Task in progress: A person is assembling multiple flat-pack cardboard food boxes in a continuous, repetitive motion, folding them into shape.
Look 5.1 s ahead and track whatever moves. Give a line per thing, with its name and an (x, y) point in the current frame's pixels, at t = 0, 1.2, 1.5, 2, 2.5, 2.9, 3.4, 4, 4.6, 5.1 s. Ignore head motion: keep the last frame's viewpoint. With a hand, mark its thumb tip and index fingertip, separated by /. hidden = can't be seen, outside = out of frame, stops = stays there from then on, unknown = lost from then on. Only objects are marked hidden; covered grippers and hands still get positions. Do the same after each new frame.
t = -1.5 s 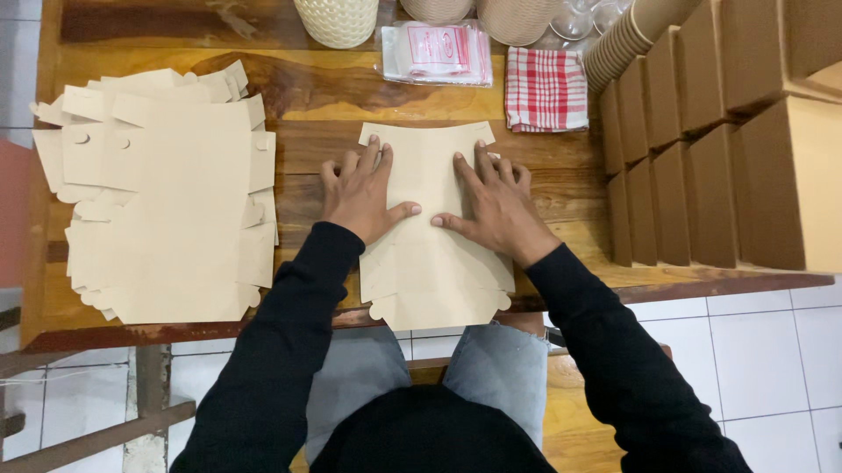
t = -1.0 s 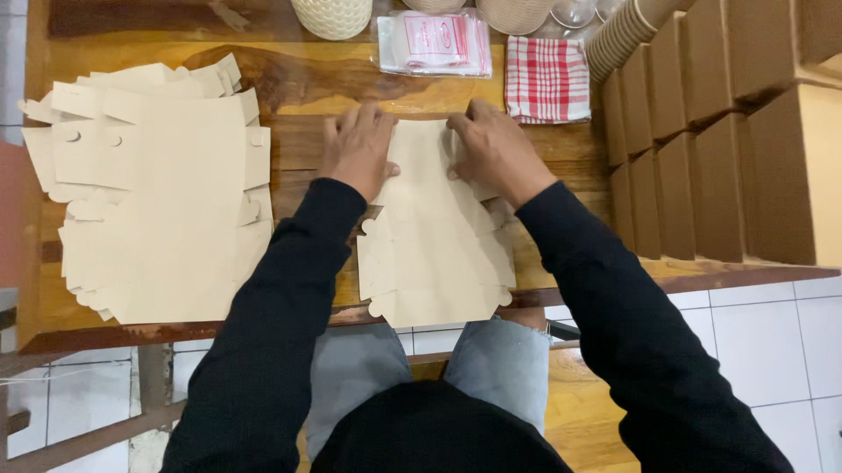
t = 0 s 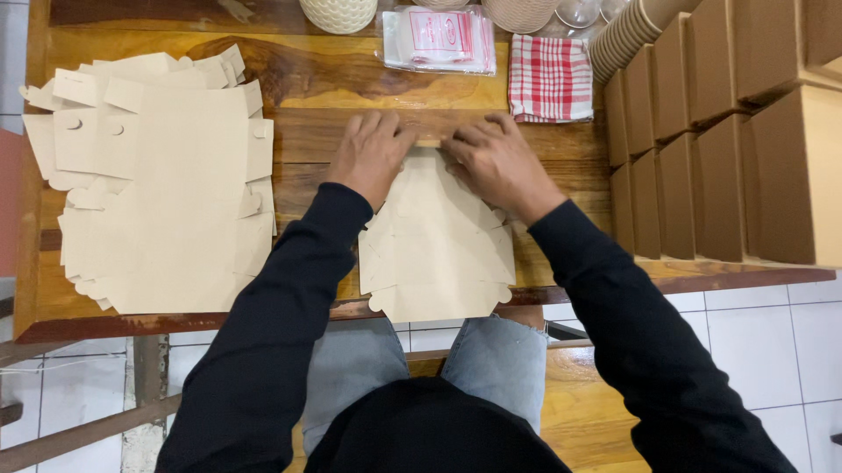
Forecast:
flat cardboard box blank: (433, 219) (433, 223) (432, 224) (433, 225) (433, 223) (434, 223) (433, 221) (432, 218) (432, 239) (434, 248)
left hand: (397, 164)/(415, 134) (432, 193)/(419, 153) (430, 191)/(393, 139) (432, 192)/(420, 147) (433, 188)/(409, 146) (429, 205)/(429, 157) (451, 251)/(426, 202) (464, 273)/(458, 226) (470, 287)/(457, 227) (487, 388)/(446, 360)
right hand: (452, 172)/(450, 152) (441, 192)/(428, 144) (443, 185)/(459, 143) (435, 192)/(449, 143) (434, 196)/(460, 150) (426, 209)/(460, 149) (456, 138)/(456, 120) (446, 143)/(445, 127) (462, 227)/(453, 212) (457, 279)/(442, 252)

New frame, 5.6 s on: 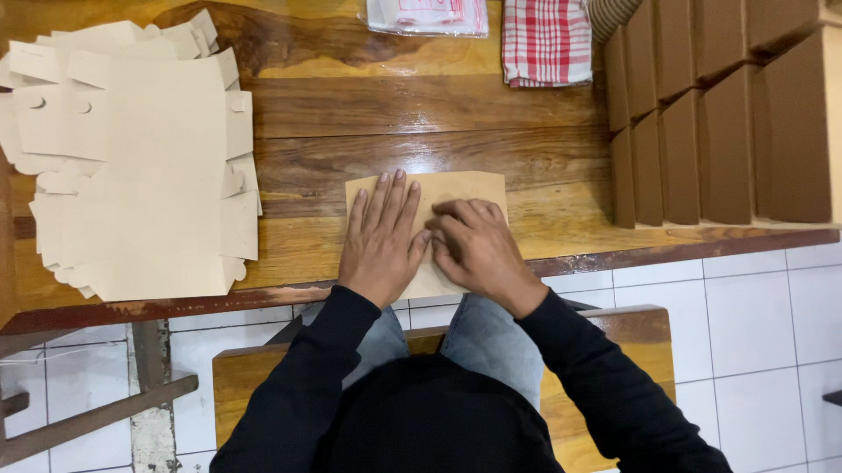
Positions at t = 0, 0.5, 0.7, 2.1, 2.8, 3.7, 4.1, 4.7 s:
flat cardboard box blank: (428, 226) (426, 225) (427, 227) (424, 223) (421, 187) (425, 185) (427, 185) (424, 164)
left hand: (427, 232)/(417, 187) (432, 234)/(415, 185) (433, 234)/(412, 186) (416, 285)/(344, 181) (409, 283)/(327, 185) (333, 249)/(367, 215) (350, 246)/(373, 222) (365, 211)/(362, 193)
right hand: (434, 248)/(428, 226) (432, 252)/(424, 200) (435, 256)/(440, 201) (426, 282)/(460, 187) (452, 85)/(462, 75) (516, 208)/(496, 194) (513, 237)/(489, 218) (482, 212)/(485, 176)

